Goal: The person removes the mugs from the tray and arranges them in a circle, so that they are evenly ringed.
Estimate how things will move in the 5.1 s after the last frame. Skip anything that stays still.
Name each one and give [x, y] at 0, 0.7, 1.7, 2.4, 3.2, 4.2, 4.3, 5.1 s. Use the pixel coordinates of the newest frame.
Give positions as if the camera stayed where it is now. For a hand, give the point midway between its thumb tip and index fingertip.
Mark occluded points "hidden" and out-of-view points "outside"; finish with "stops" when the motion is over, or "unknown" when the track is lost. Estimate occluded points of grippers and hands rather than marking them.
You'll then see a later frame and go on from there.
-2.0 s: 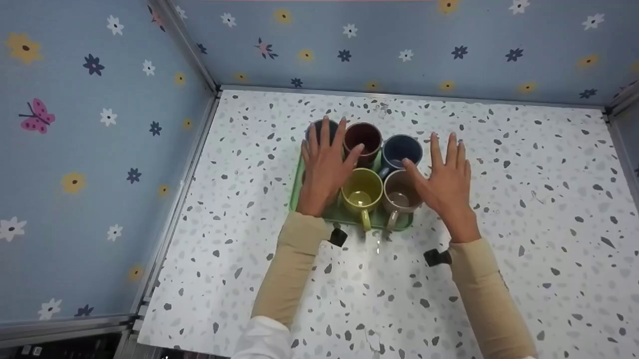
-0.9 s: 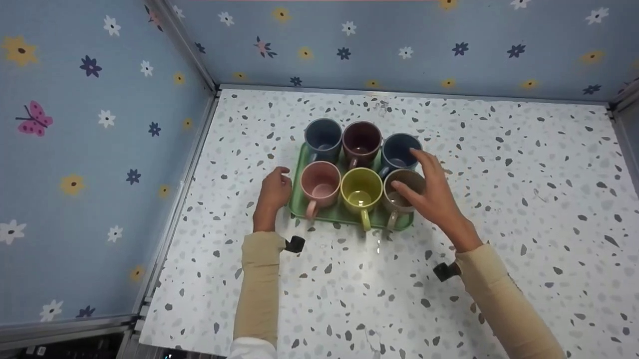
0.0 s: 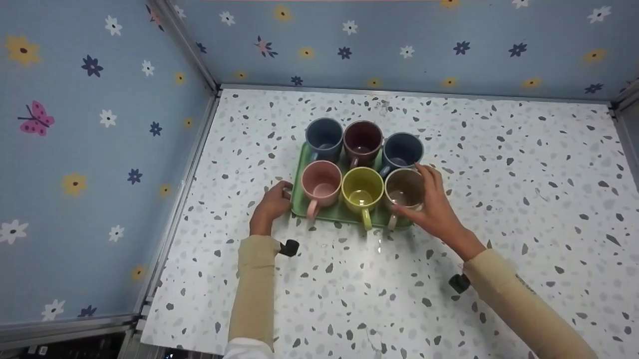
beige mug: [403, 190] [405, 191] [463, 170] [497, 161] [503, 161] stops
right hand: [395, 182] [397, 185] [456, 162] [493, 151] [498, 150] [503, 149] [505, 148] [509, 147]

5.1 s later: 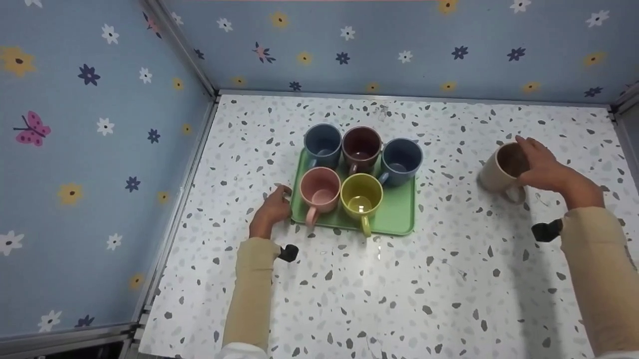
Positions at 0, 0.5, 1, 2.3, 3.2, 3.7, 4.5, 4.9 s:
blue mug: [401, 160] [401, 160] [401, 160] [401, 160] [400, 159] [409, 158] [458, 172] [477, 183]
right hand: [509, 153] [490, 132] [459, 134] [401, 148] [394, 151] [403, 150] [452, 163] [473, 174]

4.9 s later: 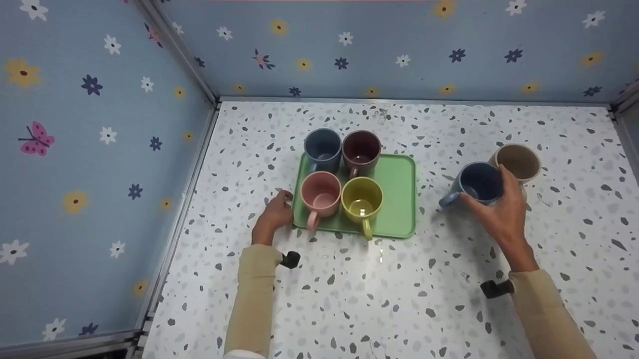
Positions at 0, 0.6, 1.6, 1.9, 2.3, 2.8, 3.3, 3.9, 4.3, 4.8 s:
blue mug: [477, 184] [492, 191] [510, 197] [514, 198] [518, 199] [523, 200] [526, 200] stops
right hand: [474, 175] [489, 181] [505, 186] [509, 189] [514, 190] [522, 190] [528, 188] stops

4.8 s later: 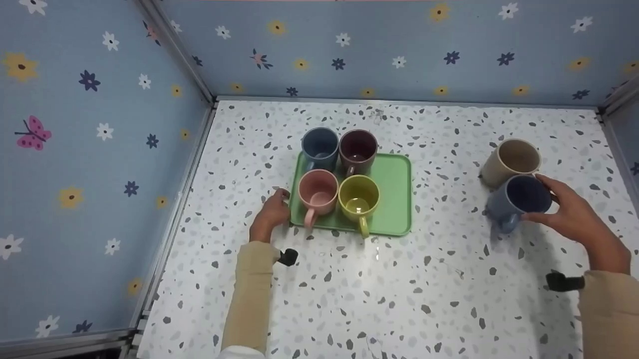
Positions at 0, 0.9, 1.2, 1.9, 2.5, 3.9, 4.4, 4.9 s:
yellow mug: [358, 197] [358, 197] [358, 197] [358, 197] [358, 197] [419, 190] [452, 197] [469, 207]
right hand: [520, 190] [469, 174] [438, 176] [384, 190] [358, 192] [412, 184] [445, 191] [465, 202]

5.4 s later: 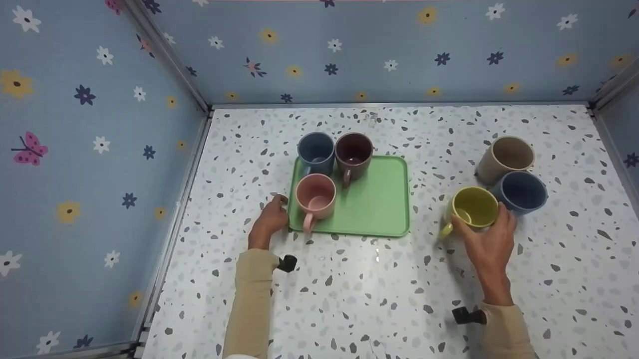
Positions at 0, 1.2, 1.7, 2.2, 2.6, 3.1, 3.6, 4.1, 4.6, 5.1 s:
right hand: [467, 205] [478, 208] [480, 209] [480, 210] [480, 209] [481, 207] [479, 192] [454, 181] [424, 178] [392, 178]

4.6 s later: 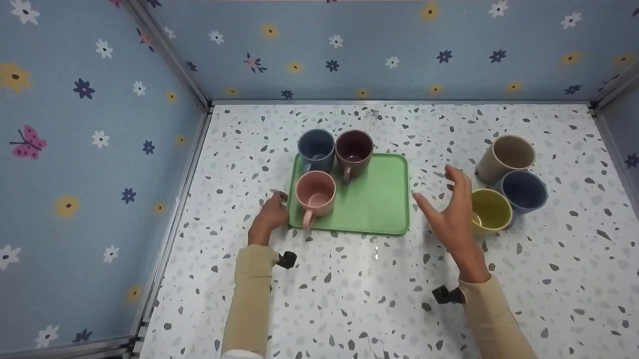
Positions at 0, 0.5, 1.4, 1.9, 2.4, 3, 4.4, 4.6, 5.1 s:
pink mug: [316, 192] [316, 192] [316, 192] [316, 192] [315, 192] [315, 192] [345, 187] [353, 186] [379, 180]
right hand: [424, 176] [392, 176] [343, 185] [319, 189] [309, 186] [309, 186] [340, 180] [346, 179] [368, 174]

